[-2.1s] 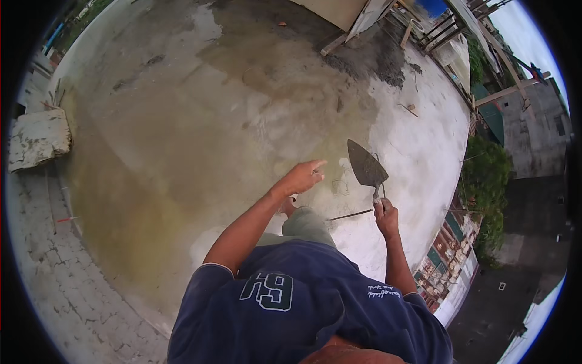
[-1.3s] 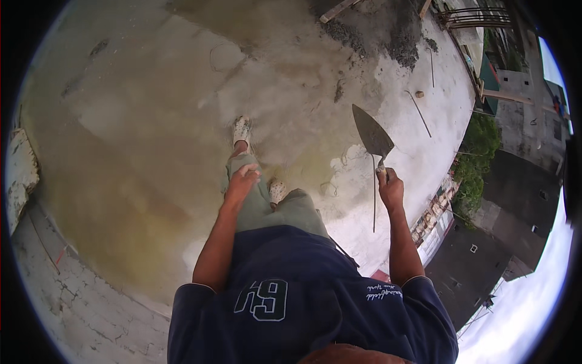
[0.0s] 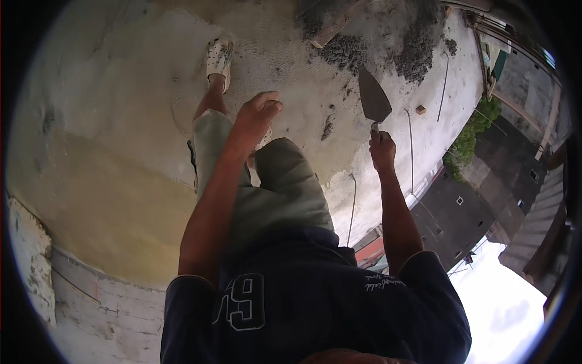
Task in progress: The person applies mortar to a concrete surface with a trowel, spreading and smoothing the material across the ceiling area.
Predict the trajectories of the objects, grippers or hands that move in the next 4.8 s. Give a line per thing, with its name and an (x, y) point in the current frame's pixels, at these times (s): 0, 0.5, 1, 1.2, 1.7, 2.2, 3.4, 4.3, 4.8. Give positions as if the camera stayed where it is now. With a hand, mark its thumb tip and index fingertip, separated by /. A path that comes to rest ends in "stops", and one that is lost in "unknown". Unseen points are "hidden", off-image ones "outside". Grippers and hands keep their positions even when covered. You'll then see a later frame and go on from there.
pointed steel masonry trowel: (376, 105) (339, 16) outside outside (336, 7) (350, 4) outside outside outside
left hand: (279, 106)/(277, 99) (299, 24)/(297, 26) (290, 10)/(289, 14) (304, 5)/(305, 9) (290, 5)/(291, 9) (288, 5)/(288, 9) (296, 4)/(296, 9) (293, 5)/(294, 10) (297, 12)/(297, 17)
right hand: (372, 132)/(374, 138) (332, 33)/(331, 43) outside outside/(352, 2) (324, 15)/(326, 23) (334, 12)/(332, 16) (363, 2)/(359, 0) outside (347, 2)/(344, 4)

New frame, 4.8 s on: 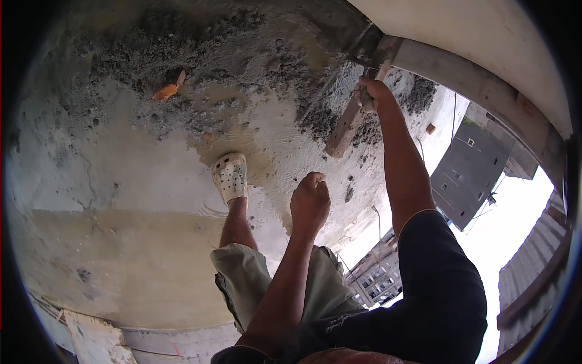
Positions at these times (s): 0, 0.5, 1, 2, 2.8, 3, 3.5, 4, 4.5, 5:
pointed steel masonry trowel: (366, 64) (383, 45) (347, 84) (330, 55) (333, 23) (330, 36) (384, 67) (375, 46) (372, 76) (376, 44)
left hand: (321, 183)/(320, 178) (329, 178)/(331, 174) (322, 180)/(324, 176) (318, 181)/(318, 175) (321, 180)/(322, 178) (322, 182)/(326, 179) (331, 185)/(334, 184) (328, 185)/(332, 183) (322, 184)/(326, 183) (329, 188)/(332, 188)
right hand: (359, 76)/(357, 82) (377, 59)/(380, 63) (347, 107)/(346, 111) (321, 77)/(318, 81) (306, 43)/(311, 42) (313, 60)/(317, 65) (395, 86)/(398, 87) (394, 46)/(394, 45) (394, 100)/(385, 101) (387, 50)/(382, 49)

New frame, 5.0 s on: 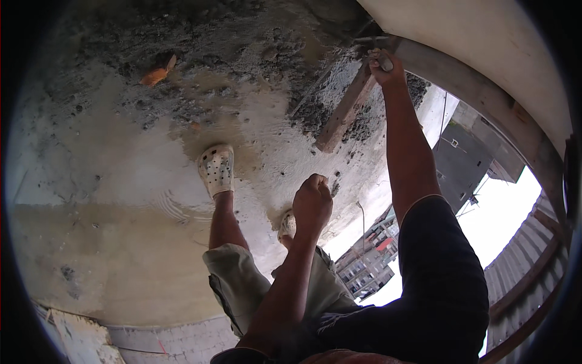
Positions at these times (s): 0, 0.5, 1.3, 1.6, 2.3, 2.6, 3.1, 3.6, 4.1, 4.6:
pointed steel masonry trowel: (373, 42) (362, 93) (338, 101) (286, 55) (341, 39) (347, 37) (337, 30) (306, 26) (370, 55) (350, 51)
left hand: (321, 184)/(323, 183) (296, 174)/(297, 173) (244, 280)/(239, 258) (222, 146)/(219, 142) (236, 148)/(234, 143) (226, 156)/(223, 150) (230, 164)/(230, 159) (257, 155)/(259, 152) (267, 163)/(269, 160) (270, 154)/(273, 151)
right hand: (384, 49)/(378, 47) (362, 128)/(350, 130) (319, 132)/(303, 137) (269, 72)/(261, 79) (333, 43)/(328, 47) (337, 37)/(332, 41) (316, 34)/(311, 38) (294, 52)/(287, 57) (365, 58)/(361, 59) (345, 74)/(336, 78)

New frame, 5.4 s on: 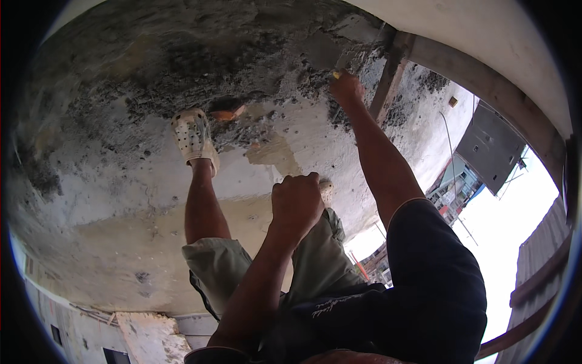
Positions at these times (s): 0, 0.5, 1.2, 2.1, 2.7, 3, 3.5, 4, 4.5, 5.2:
pointed steel masonry trowel: (325, 53) (341, 97) (380, 69) (349, 35) (315, 9) (319, 61) (297, 36) (341, 25) (375, 33) (362, 49)
left hand: (309, 190)/(310, 186) (311, 187)/(311, 185) (319, 185)/(320, 184) (304, 201)/(305, 196) (314, 203)/(318, 192) (318, 194)/(316, 195) (318, 201)/(322, 191) (321, 201)/(325, 192) (323, 196)/(323, 195) (329, 191)/(329, 187)
right hand: (334, 80)/(340, 74) (348, 108)/(348, 116) (384, 87)/(377, 90) (316, 58)/(327, 55) (292, 20)/(289, 27) (319, 94)/(319, 98) (319, 60)/(324, 51) (349, 35)/(359, 27) (368, 50)/(375, 42) (351, 73)/(356, 71)

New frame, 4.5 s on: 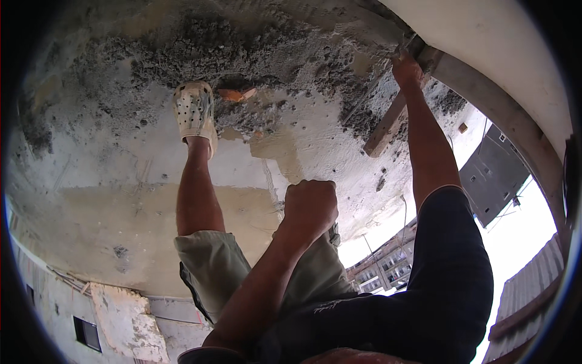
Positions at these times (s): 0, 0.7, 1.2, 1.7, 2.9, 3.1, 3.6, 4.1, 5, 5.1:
pointed steel masonry trowel: (403, 43) (387, 56) (335, 8) (306, 13) outside outside (320, 14) outside outside outside
left hand: (324, 200)/(324, 199) (333, 196)/(333, 191) (308, 205)/(310, 197) (324, 213)/(323, 212) (328, 206)/(325, 208) (336, 207)/(332, 209) (323, 210)/(322, 207) (326, 213)/(324, 214) (322, 218)/(313, 213) (329, 218)/(320, 209)
right hand: (393, 58)/(401, 52) (372, 77)/(377, 77) (321, 23)/(315, 25) (325, 48)/(335, 41) (233, 1)/outside (301, 17)/(316, 13) (329, 45)/(338, 37) (323, 14)/(337, 8) (275, 7)/(262, 11) (274, 3)/(260, 6)

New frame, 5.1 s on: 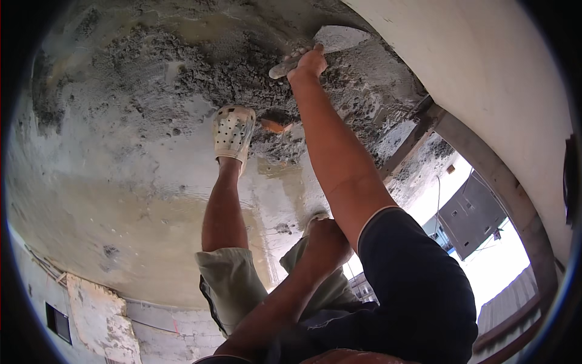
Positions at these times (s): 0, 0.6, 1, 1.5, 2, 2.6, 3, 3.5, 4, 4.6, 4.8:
pointed steel masonry trowel: (335, 39) outside (192, 30) outside outside outside outside (222, 3) (353, 50) (378, 91) (366, 110)
left hand: (347, 244)/(339, 237) (363, 222)/(357, 204) (359, 226)/(358, 224) (354, 222)/(353, 223) (349, 222)/(347, 224) (358, 227)/(355, 227) (370, 226)/(360, 219) (365, 227)/(358, 227) (353, 234)/(350, 233) (347, 234)/(345, 232) (339, 235)/(339, 231)
right hand: (316, 48)/(303, 48) (187, 2)/(176, 11) (201, 53)/(214, 50) outside outside (220, 19)/(235, 18) outside/(209, 1) (231, 29)/(246, 27) (344, 76)/(351, 73) (371, 114)/(372, 116) (349, 126)/(346, 130)

